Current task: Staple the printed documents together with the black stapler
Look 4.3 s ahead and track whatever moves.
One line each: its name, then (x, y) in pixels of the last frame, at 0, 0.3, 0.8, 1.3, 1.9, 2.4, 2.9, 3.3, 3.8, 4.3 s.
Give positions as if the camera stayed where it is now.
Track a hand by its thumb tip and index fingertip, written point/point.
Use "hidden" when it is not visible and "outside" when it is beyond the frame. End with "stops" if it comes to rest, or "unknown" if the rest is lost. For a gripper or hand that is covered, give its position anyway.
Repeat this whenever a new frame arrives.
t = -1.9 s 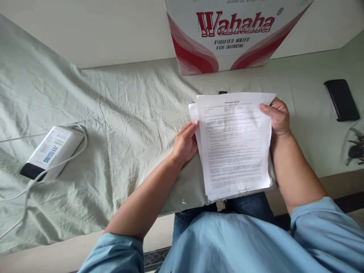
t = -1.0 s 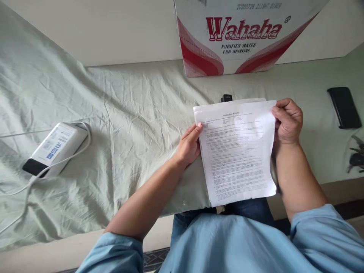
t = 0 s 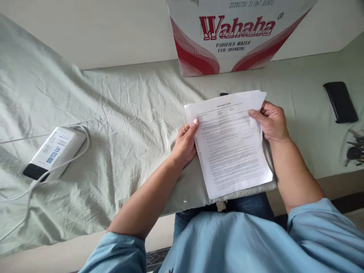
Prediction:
stack of printed documents: (230, 146) (236, 142) (236, 137) (237, 135) (235, 135) (235, 135) (235, 139) (235, 139) (233, 138) (232, 139)
left hand: (199, 118)/(204, 123) (203, 120)/(206, 124) (195, 114)/(202, 117) (194, 113)/(203, 113) (195, 115)/(204, 113) (195, 116)/(205, 115) (197, 113)/(207, 115) (197, 114)/(206, 115) (195, 112)/(205, 114) (192, 114)/(205, 113)
right hand: (248, 113)/(257, 110) (257, 106)/(264, 104) (263, 104)/(264, 100) (265, 105)/(262, 99) (265, 107)/(261, 101) (266, 107)/(263, 100) (264, 105)/(265, 100) (265, 105)/(267, 103) (268, 100)/(272, 106) (265, 103)/(268, 108)

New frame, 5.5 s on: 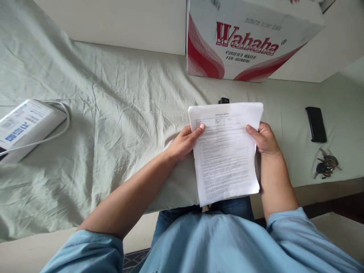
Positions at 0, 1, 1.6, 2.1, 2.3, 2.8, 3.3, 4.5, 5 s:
stack of printed documents: (226, 154) (228, 171) (227, 172) (227, 172) (226, 172) (225, 172) (224, 173) (241, 172) (244, 169)
left hand: (205, 123)/(211, 132) (218, 145)/(215, 145) (219, 145)/(209, 146) (219, 140)/(208, 146) (220, 140)/(209, 146) (218, 136)/(210, 147) (217, 136)/(211, 147) (211, 133)/(202, 141) (204, 126)/(207, 125)
right hand: (244, 126)/(241, 124) (258, 127)/(260, 123) (216, 130)/(209, 130) (217, 130)/(215, 132) (216, 129)/(215, 133) (217, 128)/(215, 132) (214, 128)/(212, 131) (256, 137)/(257, 147) (257, 134)/(263, 143)

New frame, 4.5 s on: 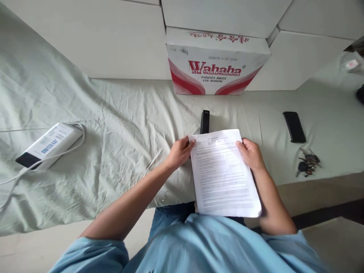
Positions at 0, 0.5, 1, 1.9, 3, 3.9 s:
stack of printed documents: (223, 173) (228, 171) (230, 169) (226, 165) (226, 168) (227, 162)
left hand: (195, 140)/(188, 148) (191, 135)/(194, 134) (195, 135)/(207, 126) (198, 134)/(208, 124) (204, 141)/(205, 139) (202, 139)/(195, 144)
right hand: (234, 141)/(239, 150) (237, 139)/(245, 147) (241, 139)/(246, 148) (244, 139)/(246, 143) (249, 139)/(251, 139) (254, 136)/(254, 135)

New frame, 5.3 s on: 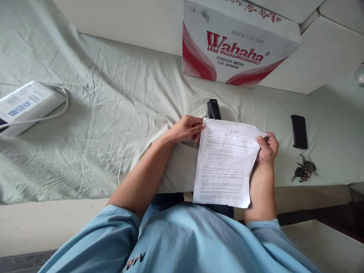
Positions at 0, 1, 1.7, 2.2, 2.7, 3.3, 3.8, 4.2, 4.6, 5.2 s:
stack of printed documents: (227, 162) (224, 161) (224, 162) (224, 162) (224, 161) (224, 161) (225, 163) (232, 171) (238, 168) (241, 165)
left hand: (208, 128)/(199, 132) (207, 127)/(202, 134) (208, 127)/(202, 133) (208, 129)/(201, 135) (208, 127)/(201, 133) (207, 128)/(200, 134) (205, 130)/(196, 134) (203, 136)/(199, 139) (204, 132)/(203, 136) (202, 128)/(219, 119)
right hand: (257, 137)/(260, 139) (250, 134)/(254, 136) (251, 133)/(256, 129) (253, 133)/(253, 132) (254, 133)/(256, 138) (259, 133)/(259, 126) (248, 138)/(246, 139) (246, 141)/(249, 145) (245, 137)/(249, 138) (248, 133)/(250, 134)

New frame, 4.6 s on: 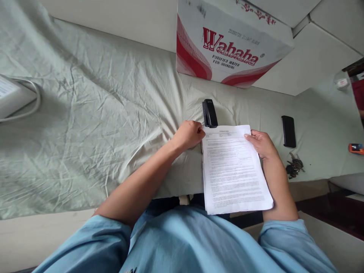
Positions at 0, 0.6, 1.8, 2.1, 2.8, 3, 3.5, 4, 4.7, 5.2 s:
stack of printed documents: (234, 168) (237, 165) (221, 147) (214, 145) (221, 143) (220, 144) (218, 146) stops
black stapler: (210, 113) (210, 114) (211, 104) stops
left hand: (200, 132)/(198, 137) (198, 128)/(214, 120) unknown
right hand: (240, 137)/(243, 138) (243, 134)/(245, 134) (247, 126)/(246, 125) (244, 129)/(247, 124) (253, 127)/(252, 125) (251, 127)/(250, 126) (249, 127)/(248, 126) (253, 126)/(253, 126) (249, 127)/(250, 133) (248, 128)/(248, 132)

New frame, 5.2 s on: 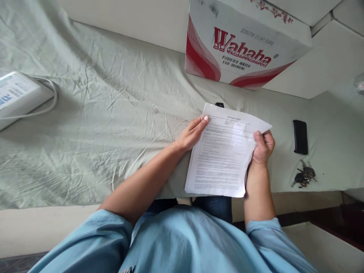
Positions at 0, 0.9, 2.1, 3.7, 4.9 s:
stack of printed documents: (224, 151) (225, 146) (222, 155) (224, 157) (237, 174)
black stapler: (220, 105) (220, 105) (220, 105) (220, 105) (220, 117)
right hand: (256, 132)/(256, 136) (253, 132)/(253, 138) (260, 132)/(266, 131) (252, 136)/(249, 135) (251, 143)/(248, 146)

